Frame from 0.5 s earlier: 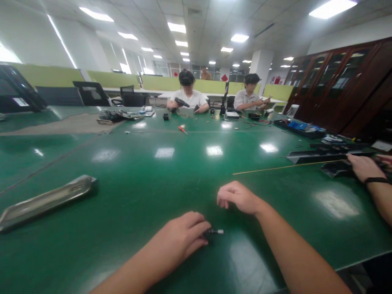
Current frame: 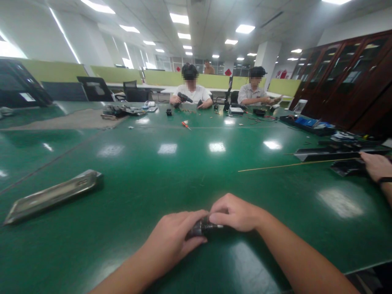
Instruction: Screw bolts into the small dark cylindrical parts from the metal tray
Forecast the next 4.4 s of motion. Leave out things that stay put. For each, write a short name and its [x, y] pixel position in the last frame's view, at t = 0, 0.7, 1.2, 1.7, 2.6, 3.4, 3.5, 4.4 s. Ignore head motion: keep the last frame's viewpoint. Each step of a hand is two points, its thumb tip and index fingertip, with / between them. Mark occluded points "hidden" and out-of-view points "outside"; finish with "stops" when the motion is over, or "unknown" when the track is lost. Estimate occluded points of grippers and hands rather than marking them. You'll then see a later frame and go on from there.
left hand: [203, 239]/[208, 217] [203, 246]/[210, 223] [202, 244]/[209, 222] [202, 244]/[209, 223] [201, 239]/[207, 222] [198, 232]/[204, 218] [199, 231]/[204, 217] [197, 228]/[202, 215]
right hand: [208, 222]/[216, 230] [212, 242]/[212, 240] [213, 242]/[212, 239] [214, 242]/[212, 238] [215, 242]/[214, 237] [217, 238]/[217, 234] [218, 237]/[217, 234] [221, 237]/[220, 233]

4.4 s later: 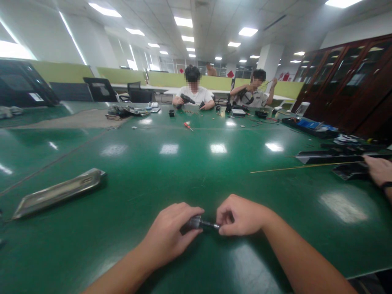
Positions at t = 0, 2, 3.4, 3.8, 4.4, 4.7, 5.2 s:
dark cylindrical part with threaded shaft: [197, 222] [55, 218] [55, 218] [116, 223] [172, 228] [192, 229] [193, 244]
left hand: [198, 228]/[203, 214] [179, 201]/[178, 194] unknown
right hand: [222, 237]/[221, 233] [215, 220]/[205, 214] [214, 229]/[203, 216] [215, 230]/[204, 216] [207, 212]/[208, 212] [209, 221]/[205, 207] [205, 225]/[206, 235]

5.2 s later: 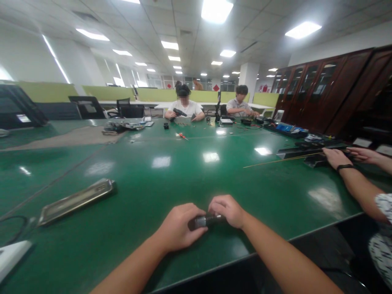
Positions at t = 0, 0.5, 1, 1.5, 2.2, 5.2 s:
dark cylindrical part with threaded shaft: [202, 221] [199, 214] [194, 212] [193, 209] [188, 200] [120, 196]
left hand: [203, 228]/[205, 219] [203, 223]/[204, 214] [201, 222]/[203, 212] [199, 220]/[201, 211] [192, 216]/[195, 207] unknown
right hand: [209, 204]/[210, 215] [204, 215]/[206, 221] [204, 215]/[205, 220] [203, 215]/[207, 220] [203, 215]/[210, 220] [211, 234]/[200, 227]

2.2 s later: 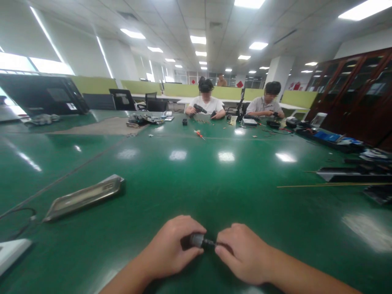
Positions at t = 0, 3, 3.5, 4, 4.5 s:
dark cylindrical part with threaded shaft: [198, 240] [113, 215] [153, 230] [188, 243] [218, 255]
right hand: [215, 251]/[224, 258] outside/[210, 271] outside/[211, 272] [231, 217]/[223, 222] [233, 229]/[236, 242]

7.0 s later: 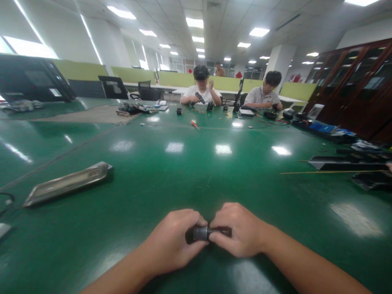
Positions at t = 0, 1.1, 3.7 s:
dark cylindrical part with threaded shaft: [201, 234] [199, 231] [81, 207]
left hand: [202, 240]/[204, 232] [200, 237]/[203, 231] [187, 237]/[201, 219]
right hand: [211, 239]/[216, 242] [217, 237]/[217, 235] [218, 260]/[207, 241]

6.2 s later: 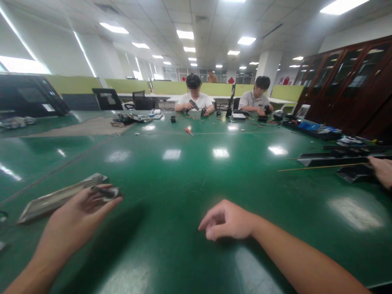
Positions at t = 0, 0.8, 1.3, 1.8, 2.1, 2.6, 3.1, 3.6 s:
right hand: [207, 239]/[200, 231] [209, 214]/[208, 222] [207, 235]/[207, 238] [207, 237]/[206, 236] [209, 238]/[206, 237] [210, 237]/[208, 237] [210, 238]/[208, 237] [208, 240]/[209, 237]

